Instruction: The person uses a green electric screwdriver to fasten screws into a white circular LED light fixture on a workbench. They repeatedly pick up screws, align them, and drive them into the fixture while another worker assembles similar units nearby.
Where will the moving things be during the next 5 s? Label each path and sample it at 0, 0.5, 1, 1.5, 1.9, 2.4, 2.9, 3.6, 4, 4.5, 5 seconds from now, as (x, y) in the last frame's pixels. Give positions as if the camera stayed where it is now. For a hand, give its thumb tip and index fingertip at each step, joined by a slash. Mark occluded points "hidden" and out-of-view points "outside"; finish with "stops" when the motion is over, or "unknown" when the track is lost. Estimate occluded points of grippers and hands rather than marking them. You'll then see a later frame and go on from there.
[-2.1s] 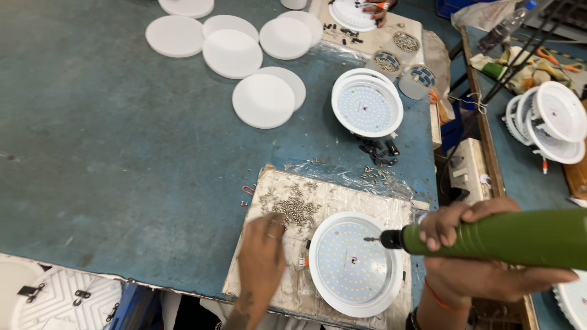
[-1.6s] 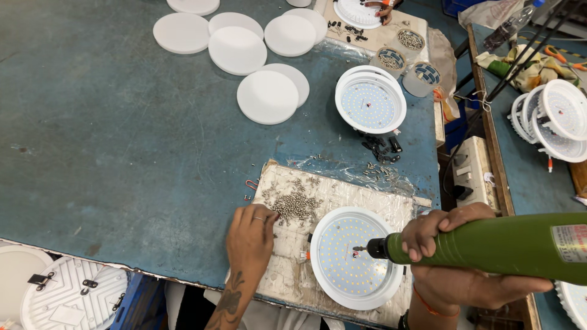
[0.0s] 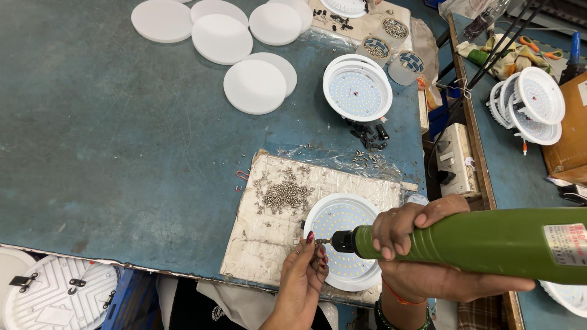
green electric screwdriver: (472, 243) (472, 245) (495, 250) (516, 299) (503, 305) (501, 304) (507, 257) (448, 210) (453, 210) (496, 233) (496, 231)
small silver screw: (314, 241) (315, 242) (340, 252) (370, 269) (364, 271) (362, 267) (371, 229) (366, 218) (366, 219) hidden hidden
left hand: (310, 242)/(315, 242) (309, 239)/(314, 241) (307, 252)/(310, 242) (341, 302)/(346, 264) (345, 302)/(344, 260) (344, 300)/(344, 261) (344, 300)/(343, 261) (350, 296)/(347, 259) (351, 297)/(347, 259) (274, 208)/(275, 194) (284, 206)/(290, 202)
right hand: (542, 291)/(424, 234) (538, 294)/(422, 236) (569, 302)/(443, 237) outside/(460, 279) outside/(447, 279) outside/(445, 277) (525, 294)/(459, 232) (460, 240)/(415, 200) (468, 239)/(421, 199) (540, 268)/(458, 223) (554, 276)/(446, 224)

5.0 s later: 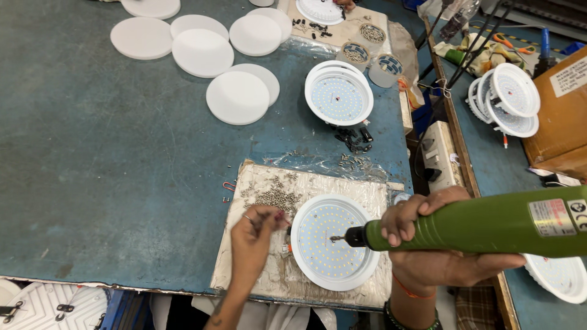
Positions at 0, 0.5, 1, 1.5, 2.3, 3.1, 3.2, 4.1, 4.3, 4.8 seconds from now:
green electric screwdriver: (477, 225) (468, 233) (462, 231) (487, 245) (427, 261) (400, 271) (401, 269) (463, 254) (463, 252) (460, 250)
small silver screw: (284, 222) (306, 246) (310, 246) (337, 255) (315, 259) stops
left hand: (274, 214)/(279, 210) (295, 242)/(305, 248) (303, 245)/(316, 257) (311, 232)/(291, 208) (319, 241)/(298, 222) (325, 240)/(303, 223) (324, 240)/(303, 223) (265, 208)/(262, 205) (270, 210)/(266, 204) (272, 209)/(271, 205)
right hand: (534, 266)/(430, 222) (529, 280)/(410, 231) (517, 277)/(404, 225) (548, 287)/(437, 244) (449, 295)/(381, 245) (408, 301)/(359, 247) (406, 303)/(360, 247) (497, 278)/(419, 239) (497, 288)/(416, 245) (500, 288)/(414, 244)

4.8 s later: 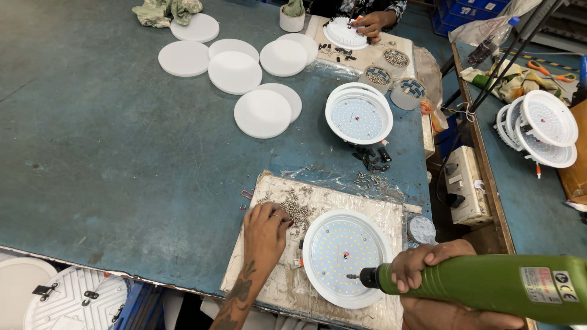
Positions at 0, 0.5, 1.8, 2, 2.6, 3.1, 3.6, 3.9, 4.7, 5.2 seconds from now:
green electric screwdriver: (482, 282) (478, 282) (482, 270) (517, 284) (497, 311) (486, 322) (475, 297) (475, 285) (478, 288) (473, 280)
small silver screw: hidden (292, 222) (326, 264) (346, 274) (370, 287) (368, 286) (369, 283) stops
left hand: (288, 222)/(287, 218) (288, 230)/(289, 216) (325, 253)/(329, 267) (328, 271)/(321, 242) (343, 324)/(351, 290) (344, 306)/(352, 284) (344, 305)/(352, 283) (344, 304)/(353, 282) (355, 303)/(359, 279) (352, 309)/(357, 285)
right hand: (526, 329)/(430, 271) (512, 321)/(422, 263) (546, 328)/(426, 260) outside/(446, 271) outside/(442, 296) outside/(440, 298) outside/(427, 285) outside/(426, 276) outside/(431, 282) outside/(437, 280)

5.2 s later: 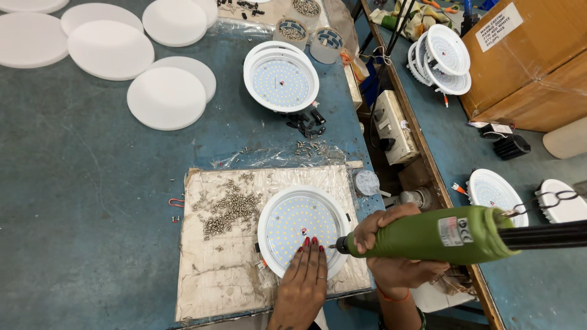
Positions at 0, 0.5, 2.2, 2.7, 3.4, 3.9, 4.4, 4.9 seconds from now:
green electric screwdriver: (426, 237) (430, 236) (445, 227) (456, 184) (473, 119) (473, 119) (473, 119) (473, 161)
left hand: (318, 272)/(318, 249) (320, 272)/(318, 248) (291, 201)/(281, 177) unknown
right hand: (448, 271)/(386, 225) (459, 271)/(393, 223) (481, 239)/(416, 211) unknown

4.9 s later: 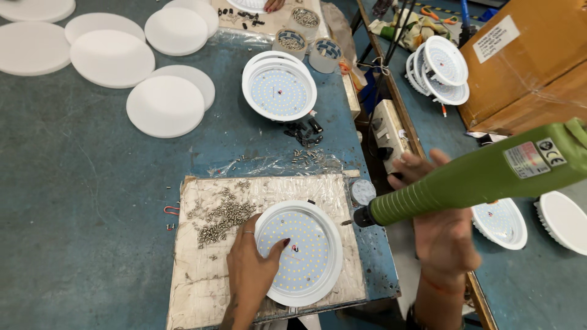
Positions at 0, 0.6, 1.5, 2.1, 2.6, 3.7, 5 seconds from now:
green electric screwdriver: (472, 180) (461, 205) (421, 210) (424, 229) (447, 238) (436, 235) (370, 185)
left hand: (284, 241)/(260, 214) (323, 272)/(309, 243) (324, 277)/(310, 248) (327, 285)/(310, 250) (318, 275)/(307, 251) (267, 249)/(269, 220) (273, 236)/(272, 209)
right hand: (453, 225)/(431, 160) (512, 237)/(410, 204) (460, 237)/(381, 205) (466, 255)/(384, 224) (499, 271)/(404, 230) (454, 254)/(393, 239) (411, 201)/(352, 187)

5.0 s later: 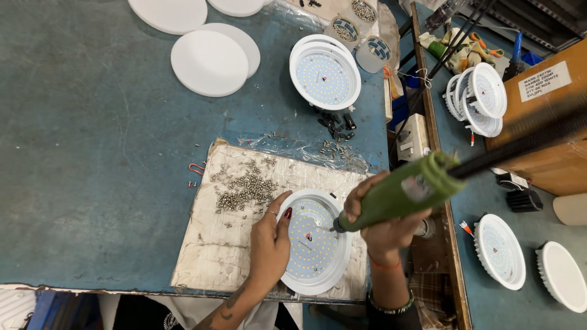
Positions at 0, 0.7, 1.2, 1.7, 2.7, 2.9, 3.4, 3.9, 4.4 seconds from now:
green electric screwdriver: (400, 193) (451, 262) (447, 247) (483, 230) (493, 247) (485, 241) (507, 245) (505, 238) (501, 240)
left hand: (284, 220)/(288, 193) (284, 221)/(288, 195) (282, 220)/(286, 194) (285, 218)/(291, 200) (319, 223)/(320, 218) (312, 220)/(312, 222) (315, 228)/(320, 224) (312, 224)/(320, 224) (312, 226)/(322, 231)
right hand: (437, 219)/(376, 192) (468, 286)/(407, 239) (474, 274)/(402, 232) (511, 263)/(434, 222) (523, 278)/(443, 232) (526, 277)/(435, 228) (551, 283)/(463, 237) (553, 282)/(465, 233) (544, 281)/(456, 234)

